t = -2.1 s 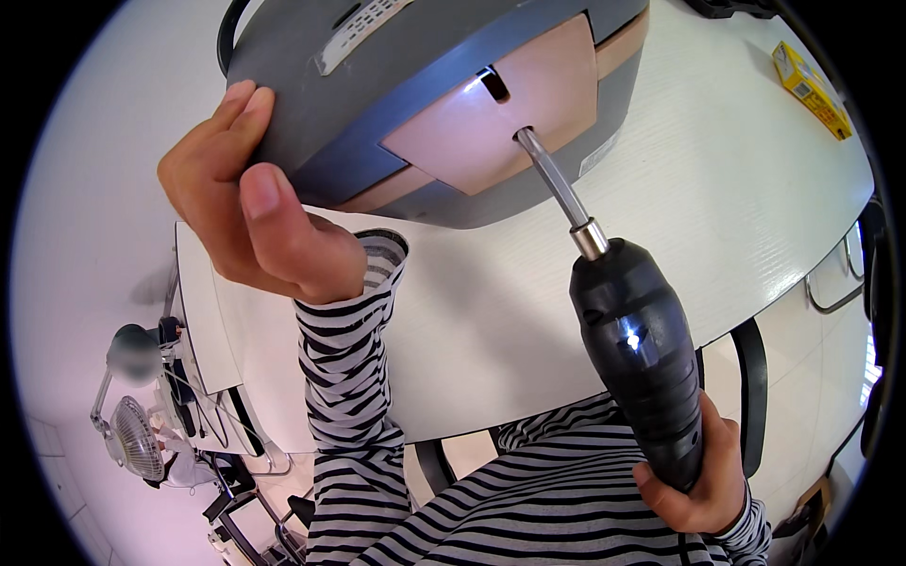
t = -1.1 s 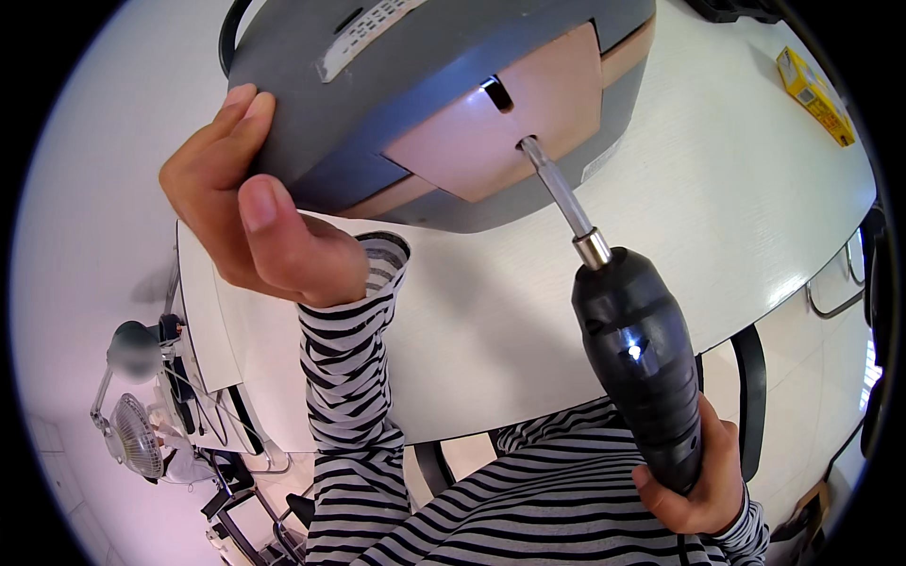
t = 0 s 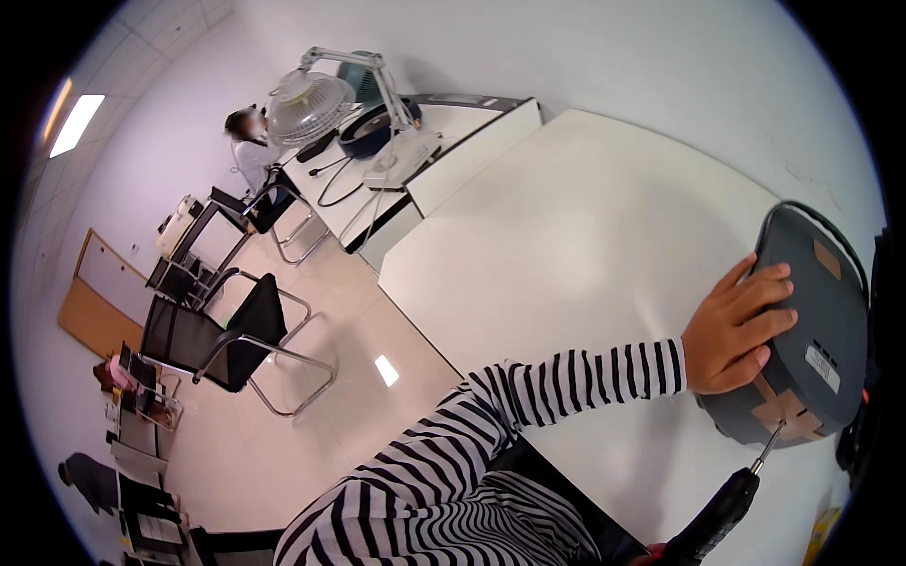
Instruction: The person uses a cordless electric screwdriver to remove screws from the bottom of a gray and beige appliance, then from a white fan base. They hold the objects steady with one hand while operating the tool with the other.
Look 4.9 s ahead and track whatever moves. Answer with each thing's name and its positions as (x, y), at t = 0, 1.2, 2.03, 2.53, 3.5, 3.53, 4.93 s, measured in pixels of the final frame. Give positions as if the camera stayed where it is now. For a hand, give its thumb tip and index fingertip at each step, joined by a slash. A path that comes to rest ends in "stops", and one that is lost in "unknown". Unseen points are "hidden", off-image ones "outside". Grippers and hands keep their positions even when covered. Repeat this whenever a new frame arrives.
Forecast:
black cordless electric screwdriver: (715, 518) (711, 501) (702, 505) (677, 504) (678, 509) (680, 509) (704, 510)
gray and beige rice cooker: (793, 333) hidden (789, 322) (795, 328) (792, 330) (792, 329) (767, 347)
right hand: outside/(653, 547) (633, 560)/(649, 524) (632, 560)/(640, 524) (613, 550)/(628, 522) outside/(612, 536) outside/(612, 537) outside/(621, 548)

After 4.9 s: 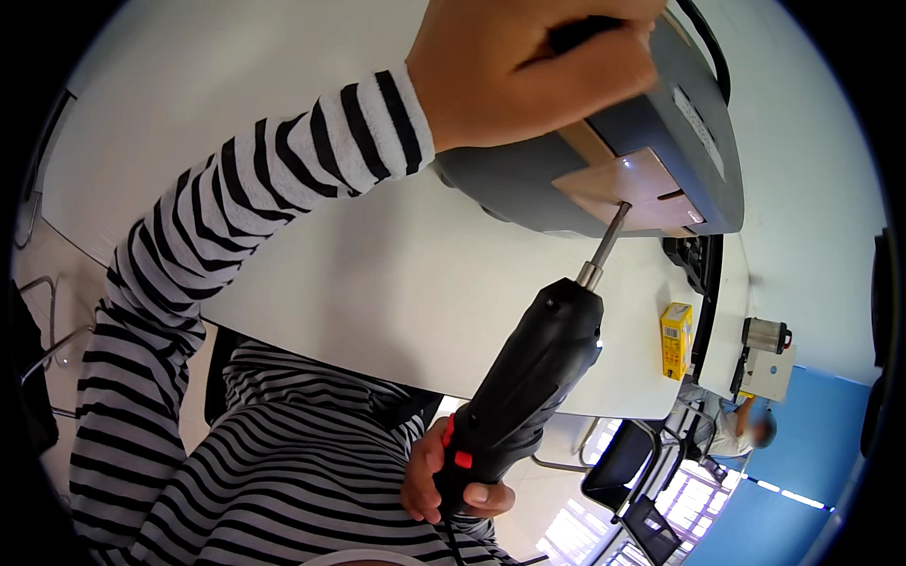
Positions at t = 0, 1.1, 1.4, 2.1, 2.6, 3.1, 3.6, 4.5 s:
black cordless electric screwdriver: (531, 375) (431, 347) (419, 343) (419, 342) (419, 341) (430, 346) stops
gray and beige rice cooker: (623, 134) (612, 116) (601, 112) (600, 115) (603, 115) stops
left hand: (626, 51)/(620, 34) outside outside outside outside outside outside outside
right hand: (482, 494)/(435, 455) (408, 497)/(392, 457) (409, 498)/(386, 461) (405, 495)/(388, 457) (406, 497)/(384, 461) (413, 504)/(392, 470) (408, 506)/(391, 478) (401, 505)/(387, 475)

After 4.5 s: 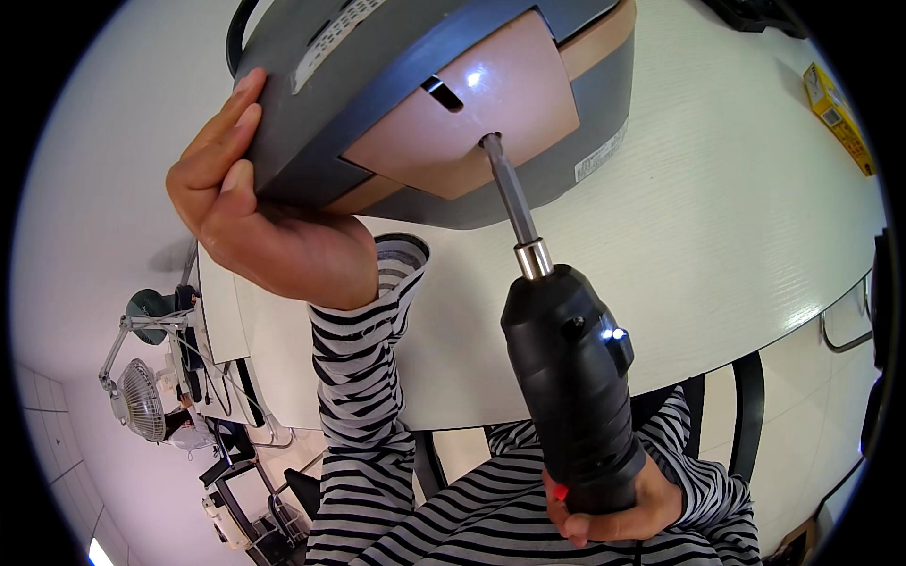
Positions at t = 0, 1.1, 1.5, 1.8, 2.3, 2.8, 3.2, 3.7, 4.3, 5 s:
black cordless electric screwdriver: (571, 375) (572, 373) (568, 373) (565, 374) (569, 370) (569, 370) (569, 370) (569, 371) (585, 365) (631, 347)
gray and beige rice cooker: (439, 79) (445, 73) (443, 74) (443, 74) (442, 75) (442, 72) (440, 72) (443, 73) (429, 75) (324, 64)
right hand: (568, 533)/(558, 507) (571, 531)/(558, 502) (570, 530)/(559, 503) (573, 531)/(559, 500) (571, 530)/(556, 496) (571, 530)/(557, 496) (569, 531)/(559, 497) (568, 527)/(558, 496) (580, 519)/(561, 484) (602, 501)/(592, 451)

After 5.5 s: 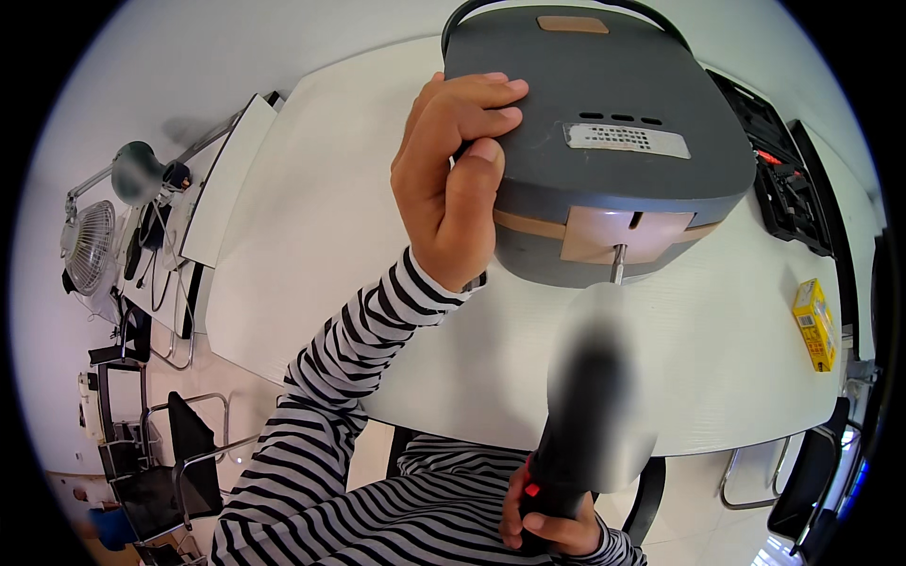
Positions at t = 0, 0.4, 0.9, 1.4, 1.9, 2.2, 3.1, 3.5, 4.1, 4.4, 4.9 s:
gray and beige rice cooker: (602, 144) (598, 142) (600, 145) (598, 125) (609, 108) (611, 110) (609, 116) hidden hidden hidden hidden
left hand: (479, 147)/(510, 124) (483, 145)/(510, 128) (485, 143)/(512, 123) (474, 154)/(505, 132) (482, 152)/(503, 137) (485, 151)/(505, 137) (423, 62)/(441, 33) unknown
right hand: (520, 521)/(512, 486) (522, 519)/(512, 483) (528, 520)/(517, 484) (529, 515)/(520, 482) (534, 512)/(520, 482) (534, 515)/(527, 482) (542, 513)/(532, 481) (545, 517)/(535, 486) (541, 526)/(523, 488) (540, 528)/(520, 489) (540, 535)/(519, 499)

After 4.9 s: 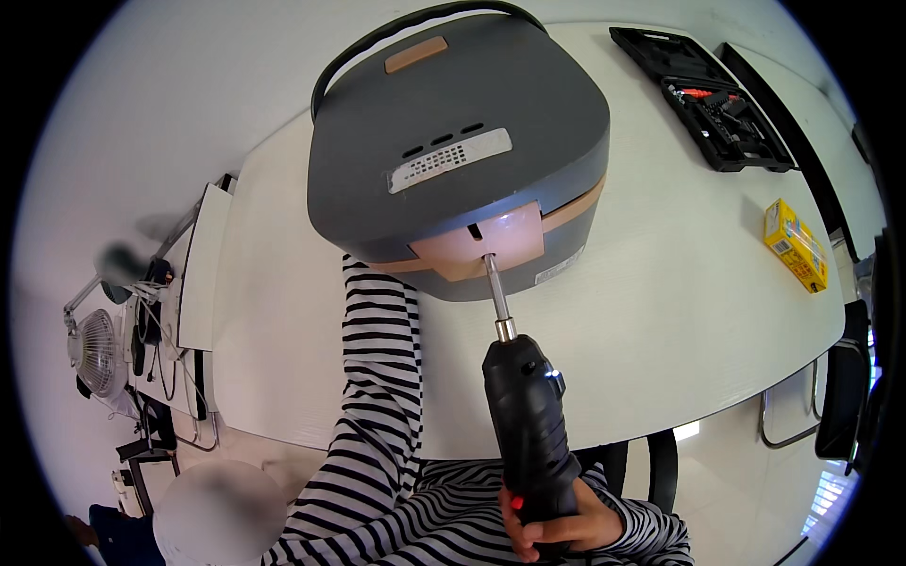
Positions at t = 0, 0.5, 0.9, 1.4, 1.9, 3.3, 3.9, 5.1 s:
black cordless electric screwdriver: (529, 422) (556, 420) (605, 444) (725, 363) (704, 237) (681, 258) (670, 253) (602, 239)
white electric pan with long handle: (219, 515) (219, 515) (219, 515) (219, 515) (219, 515) (269, 252) (306, 196) (308, 288)
right hand: (524, 535)/(500, 505) (552, 542)/(525, 510) (608, 547)/(564, 497) (661, 446)/(676, 390) (658, 300)/(649, 261) (644, 327)/(641, 292) (637, 329)/(641, 288) (590, 312)/(590, 277)

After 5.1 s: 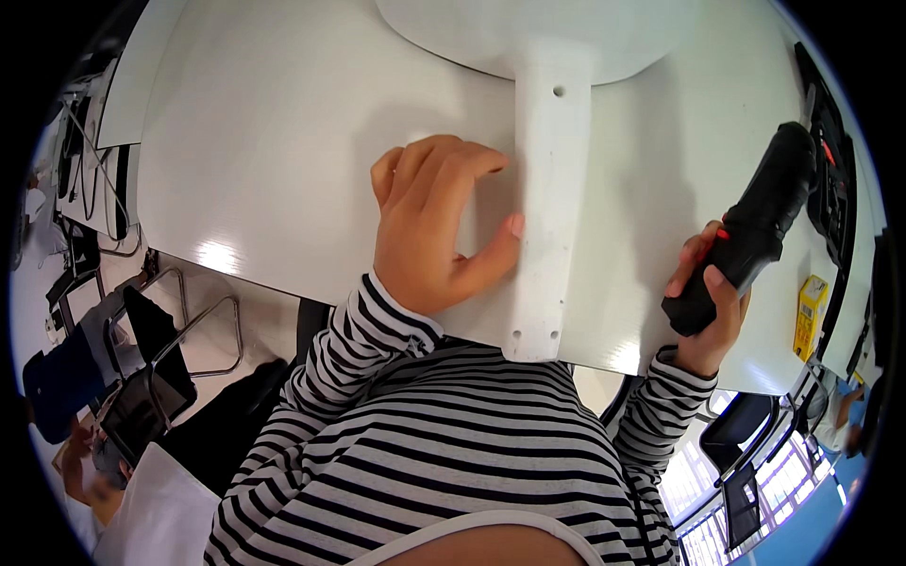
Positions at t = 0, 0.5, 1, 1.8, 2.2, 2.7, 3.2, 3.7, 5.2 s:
black cordless electric screwdriver: (757, 215) (751, 223) (740, 220) (727, 209) (715, 202) (718, 232) (728, 205) (755, 186) hidden
white electric pan with long handle: (538, 28) (538, 31) (534, 39) outside outside outside outside outside outside
left hand: (504, 216)/(497, 166) (503, 207)/(500, 166) (503, 193)/(499, 153) (496, 168)/(488, 134) (502, 197)/(495, 160) (503, 210)/(495, 151) (586, 164)/(527, 102) (605, 198)/(554, 134) (415, 227)/(429, 149)
right hand: (714, 268)/(711, 221) (709, 272)/(699, 232) (700, 267)/(689, 232) (690, 247)/(677, 217) (678, 268)/(669, 232) (680, 310)/(686, 274) (687, 293)/(693, 249) (715, 260)/(715, 220) unknown

